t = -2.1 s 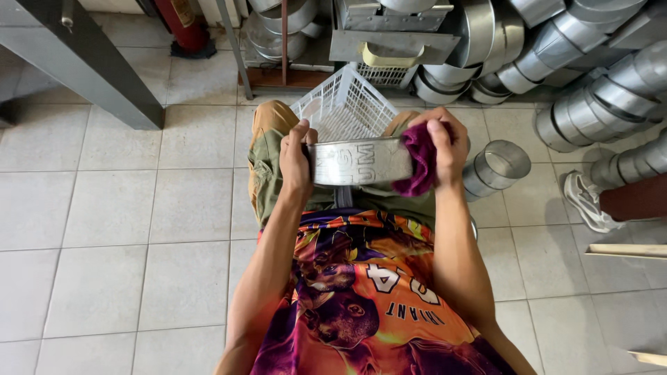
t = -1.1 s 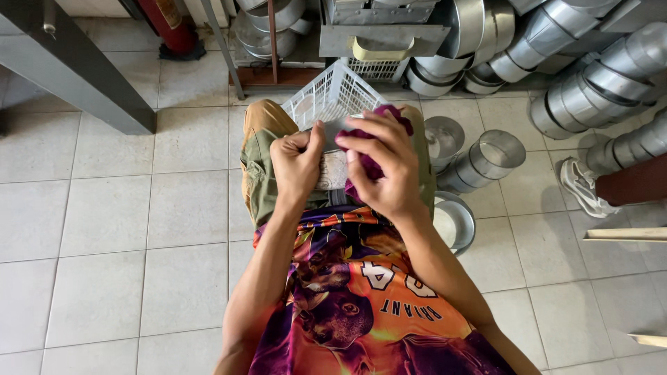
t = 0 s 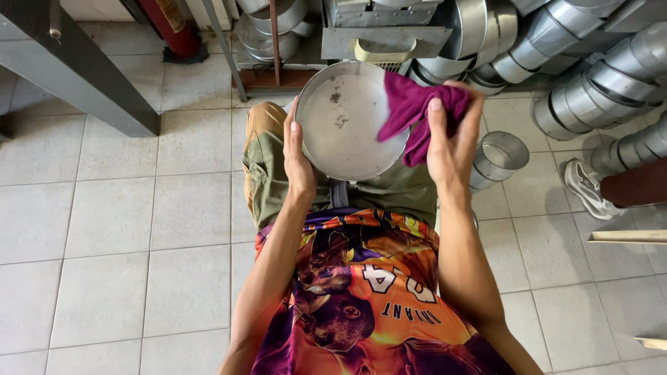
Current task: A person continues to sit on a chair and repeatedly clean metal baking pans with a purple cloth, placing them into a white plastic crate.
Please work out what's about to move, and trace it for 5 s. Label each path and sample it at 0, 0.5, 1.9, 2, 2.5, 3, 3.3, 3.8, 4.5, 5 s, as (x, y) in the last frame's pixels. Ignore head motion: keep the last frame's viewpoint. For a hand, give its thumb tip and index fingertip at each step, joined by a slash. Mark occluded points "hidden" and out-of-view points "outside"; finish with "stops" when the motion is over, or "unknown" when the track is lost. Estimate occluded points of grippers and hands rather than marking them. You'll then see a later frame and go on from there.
round metal baking pan: (352, 121) (358, 124) (363, 130) (360, 129) (359, 117) (355, 122) (344, 117) (351, 112) (334, 75) (336, 103)
purple cloth: (419, 112) (328, 133) (328, 117) (317, 131) (321, 110) (310, 123) (301, 144) (312, 112) (329, 137) (349, 143)
left hand: (294, 123)/(296, 99) (292, 123)/(296, 92) (297, 128)/(305, 98) (296, 127)/(305, 95) (294, 127)/(298, 93) (285, 126)/(293, 89) (275, 122)/(280, 91) (294, 128)/(288, 97) (304, 130)/(276, 96) (272, 131)/(276, 98)
right hand: (435, 100)/(441, 93) (311, 144)/(326, 101) (330, 111)/(335, 88) (319, 133)/(319, 103) (319, 101)/(326, 80) (312, 109)/(309, 96) (306, 149)/(295, 130) (314, 109)/(296, 107) (321, 164)/(308, 136) (352, 176)/(332, 151)

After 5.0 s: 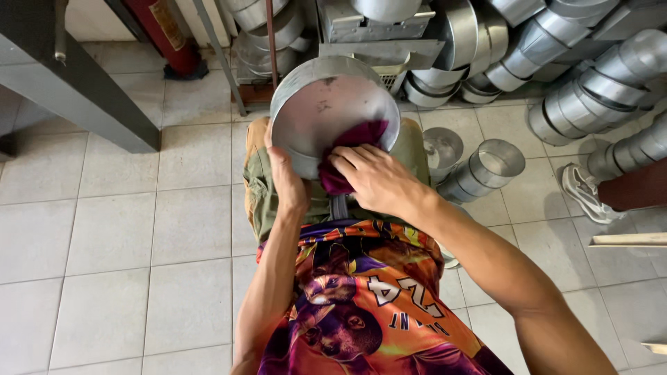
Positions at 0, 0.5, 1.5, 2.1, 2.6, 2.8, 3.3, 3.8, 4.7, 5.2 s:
round metal baking pan: (335, 117) (377, 136) (346, 135) (369, 105) (347, 136) (350, 148) (353, 147) (350, 152) (352, 140) (348, 140)
purple cloth: (348, 154) (333, 144) (326, 188) (329, 156) (339, 186) (320, 193) (335, 198) (311, 186) (315, 177) (304, 151)
left hand: (273, 145)/(276, 113) (304, 140)/(325, 138) (286, 122)/(296, 101) (306, 137)/(291, 98) (289, 138)/(289, 110) (289, 142)/(295, 113) (294, 140)/(300, 116) (290, 141)/(302, 119) (291, 146)/(293, 115) (290, 148)/(295, 123)
right hand: (351, 187)/(331, 163) (333, 166)/(333, 124) (339, 189)/(318, 177) (319, 171)/(317, 138) (349, 188)/(330, 182) (326, 184)/(311, 167) (339, 196)/(316, 184) (320, 189)/(307, 176) (322, 194)/(304, 165) (310, 165)/(303, 144)

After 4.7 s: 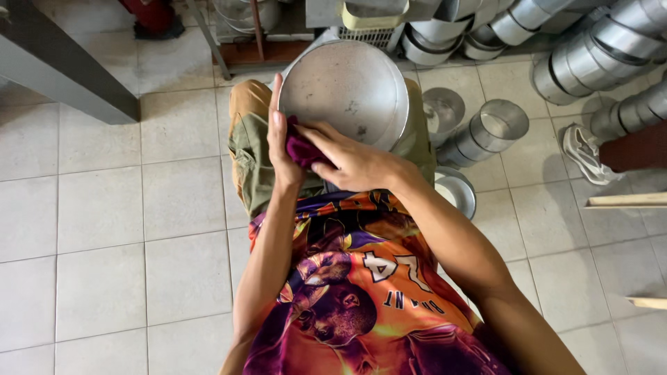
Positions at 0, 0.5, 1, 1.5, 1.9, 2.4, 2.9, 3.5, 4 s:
round metal baking pan: (343, 102) (339, 102) (342, 110) (336, 105) (342, 115) (347, 115) (354, 116) (352, 122) (344, 112)
purple cloth: (303, 146) (289, 117) (298, 132) (294, 130) (331, 171) (303, 150) (314, 142) (323, 158) (313, 148)
left hand: (273, 111)/(273, 73) (273, 114)/(278, 83) (269, 107)/(278, 72) (266, 107)/(274, 73) (280, 101)/(273, 66) (278, 108)/(287, 75) (292, 92)/(301, 68) (279, 94)/(290, 77) (281, 98)/(290, 75)
right hand: (312, 165)/(289, 132) (297, 132)/(288, 108) (302, 139)/(285, 110) (294, 138)/(278, 115) (335, 187)/(311, 159) (307, 163)/(293, 128) (311, 141)/(304, 119) (316, 153)/(303, 142) (312, 151)/(300, 134)

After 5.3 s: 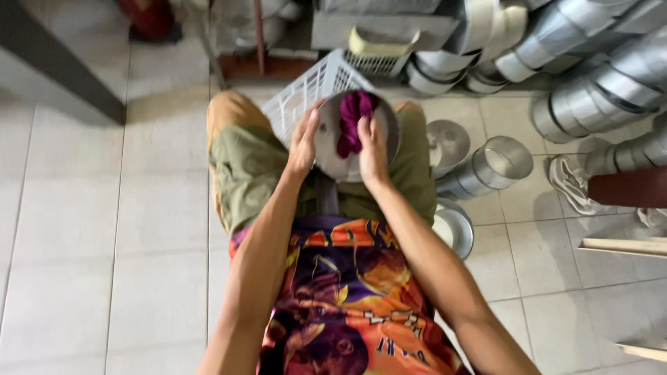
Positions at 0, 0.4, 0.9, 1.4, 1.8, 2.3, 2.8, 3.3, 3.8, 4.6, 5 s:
round metal baking pan: (355, 135) (359, 138) (356, 142) (361, 141) (370, 139) (369, 135) (353, 127) (354, 127) (346, 118) (345, 126) (336, 118)
purple cloth: (353, 121) (332, 163) (328, 158) (331, 138) (355, 153) (339, 133) (343, 160) (365, 153) (329, 150) (325, 159) (354, 111)
left hand: (320, 111)/(326, 97) (320, 111)/(329, 99) (321, 108)/(330, 100) (327, 106)/(335, 105) (337, 116)/(332, 105) (324, 112)/(338, 93) (314, 105)/(323, 90) (315, 102)/(318, 89) (324, 108)/(311, 84) (309, 108)/(313, 91) (294, 103)/(295, 87)
right hand: (355, 116)/(363, 104) (333, 172)/(324, 158) (327, 162)/(318, 150) (331, 142)/(329, 126) (358, 154)/(353, 144) (335, 132)/(338, 108) (340, 165)/(326, 154) (353, 176)/(349, 163) (321, 156)/(317, 138) (325, 168)/(320, 159) (360, 122)/(347, 109)

